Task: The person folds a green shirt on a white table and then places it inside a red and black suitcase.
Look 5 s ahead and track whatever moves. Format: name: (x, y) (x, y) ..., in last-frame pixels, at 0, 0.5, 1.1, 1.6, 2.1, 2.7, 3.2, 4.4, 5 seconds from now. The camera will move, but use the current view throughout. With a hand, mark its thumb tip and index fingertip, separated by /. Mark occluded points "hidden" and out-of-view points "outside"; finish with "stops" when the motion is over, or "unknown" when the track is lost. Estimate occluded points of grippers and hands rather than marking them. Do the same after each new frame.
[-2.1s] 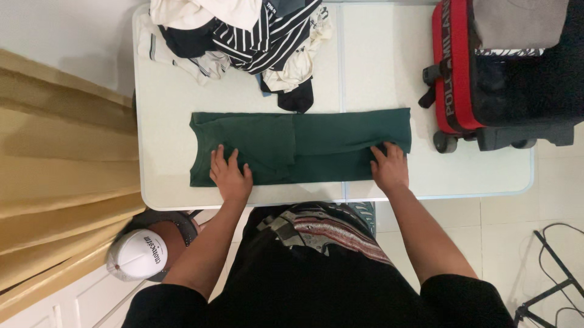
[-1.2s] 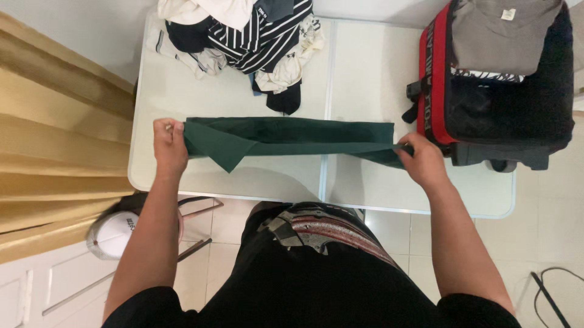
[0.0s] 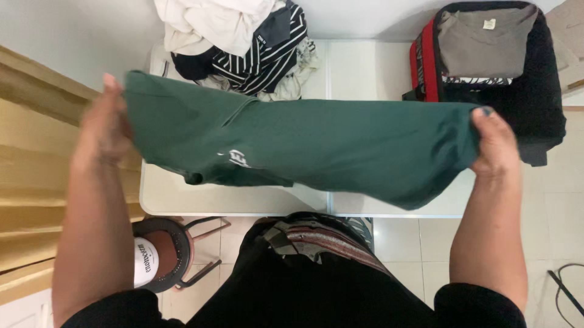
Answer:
green Oakley t-shirt: (306, 144) (295, 160) (290, 153) (313, 112) (302, 101) (304, 88) (304, 86) (297, 32) (302, 126)
left hand: (112, 89)/(137, 96) (175, 126)/(181, 127) (142, 101)/(151, 105) (174, 70)/(176, 72) (124, 22)/(135, 30) (100, 2)/outside outside (112, 8)/(111, 2) (128, 35)/(127, 30)
right hand: (475, 119)/(470, 123) (407, 147)/(399, 145) (431, 121)/(425, 124) (471, 94)/(463, 99) (493, 94)/(487, 96) (525, 80)/(543, 69) (539, 83)/(540, 85) unknown

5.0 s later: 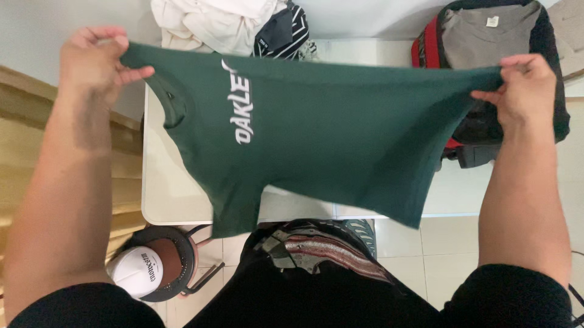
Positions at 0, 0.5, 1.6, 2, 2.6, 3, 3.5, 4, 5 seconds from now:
green Oakley t-shirt: (310, 128) (293, 42) (299, 150) (292, 150) (294, 149) (292, 150) (292, 152) (293, 156) (281, 156)
left hand: (117, 32)/(116, 27) (66, 38)/(60, 31) (198, 179)/(193, 179) (198, 178)/(192, 179) (194, 184)/(192, 184) (194, 182)/(191, 185) (191, 182)/(190, 185) (204, 165)/(199, 167) (187, 189)/(185, 189)
right hand: (511, 70)/(511, 60) (548, 79)/(550, 76) (394, 192)/(402, 189) (385, 188)/(394, 188) (392, 165)/(401, 160) (388, 172)/(398, 163) (388, 183)/(398, 173) (392, 179)/(398, 179) (362, 151)/(365, 148)

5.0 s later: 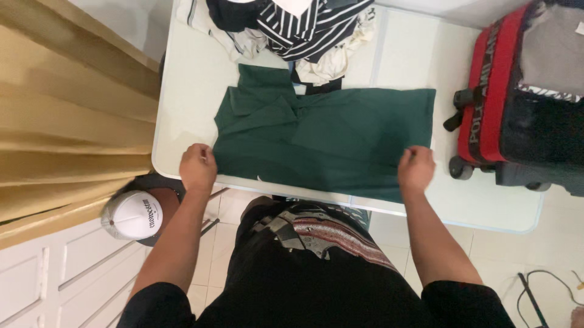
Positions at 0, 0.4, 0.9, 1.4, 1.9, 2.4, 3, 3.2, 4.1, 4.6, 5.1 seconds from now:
green Oakley t-shirt: (319, 137) (304, 134) (302, 145) (308, 136) (313, 137) (311, 133) (309, 143) (319, 138) (326, 138) (318, 141) (323, 138)
left hand: (210, 150)/(207, 149) (235, 154)/(233, 150) (204, 154)/(219, 157) (212, 156)/(216, 160) (215, 157)/(218, 161) (219, 163)/(207, 164) (258, 180)/(246, 156) (262, 182)/(249, 156) (256, 154)/(249, 141) (253, 87)/(229, 66) (248, 41)/(247, 34)
right hand: (405, 152)/(409, 150) (273, 103)/(281, 94) (282, 121)/(284, 118) (306, 171)/(306, 167) (307, 180)/(307, 177) (304, 157)/(309, 154) (301, 126)/(306, 126) (311, 159)/(314, 159) (410, 183)/(412, 178) (405, 179)/(408, 180) (402, 176)/(411, 182)

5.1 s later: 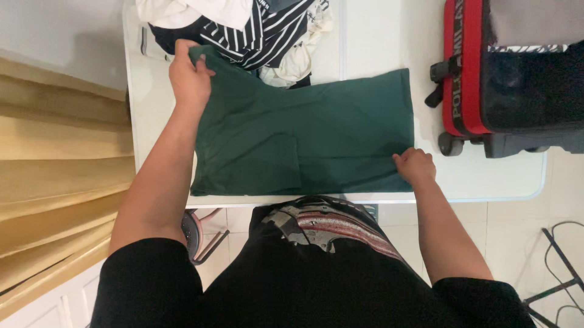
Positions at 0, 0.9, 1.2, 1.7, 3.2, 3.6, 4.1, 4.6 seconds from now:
green Oakley t-shirt: (303, 137) (307, 140) (303, 142) (303, 158) (293, 166) (298, 162) (303, 156) (306, 156)
left hand: (201, 58)/(198, 51) (208, 93)/(205, 82) (192, 93)/(191, 71) (196, 149)/(200, 139) (239, 187)/(240, 179) (210, 143)/(221, 134) (203, 141)/(216, 132) (217, 126)/(215, 127)
right hand: (394, 157)/(404, 160) (400, 87)/(399, 71) (406, 90)/(411, 79) (416, 129)/(417, 121) (252, 194)/(241, 172) (248, 196)/(249, 190) (278, 163)/(287, 168) (292, 144)/(292, 137)

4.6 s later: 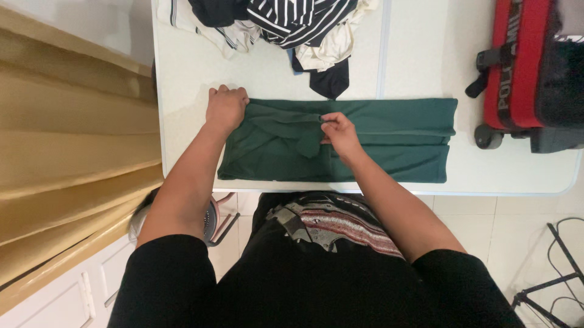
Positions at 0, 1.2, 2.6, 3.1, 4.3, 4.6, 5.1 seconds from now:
green Oakley t-shirt: (338, 140) (340, 139) (339, 136) (337, 137) (338, 137) (340, 139) (298, 132)
left hand: (246, 100)/(243, 102) (250, 96)/(243, 95) (250, 97)/(242, 94) (302, 128)/(302, 105) (328, 162)/(325, 135) (337, 164)/(331, 135) (274, 129)/(270, 118)
right hand: (323, 126)/(323, 118) (316, 124)/(319, 123) (319, 126)/(327, 103) (325, 127)/(328, 108) (446, 132)/(443, 127) (463, 132)/(440, 126) (339, 110)/(333, 100)

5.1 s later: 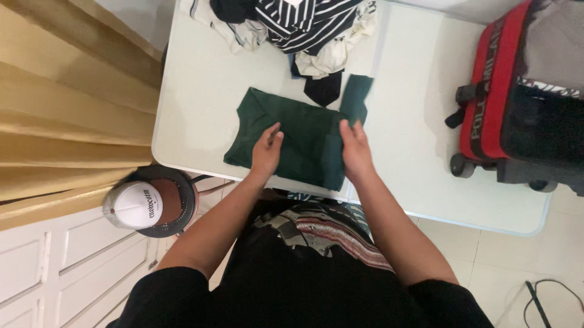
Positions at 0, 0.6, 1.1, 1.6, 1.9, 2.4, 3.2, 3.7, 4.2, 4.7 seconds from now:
green Oakley t-shirt: (303, 139) (296, 139) (299, 140) (301, 143) (303, 144) (302, 143) (322, 153) (301, 137) (301, 132) (316, 144)
left hand: (281, 134)/(279, 124) (261, 136)/(255, 122) (258, 143)/(248, 122) (291, 153)/(292, 130) (281, 147)/(277, 123) (317, 187)/(321, 154) (318, 207)/(346, 190) (283, 165)/(285, 158) (275, 158)/(262, 138) (328, 182)/(328, 167)
right hand: (344, 122)/(340, 115) (347, 155)/(358, 145) (339, 173)/(350, 173) (342, 174)/(349, 172) (349, 175)/(354, 174) (342, 180)/(346, 177) (382, 157)/(385, 159) (345, 104)/(343, 104) (335, 147)/(337, 152) (332, 159)/(338, 156)

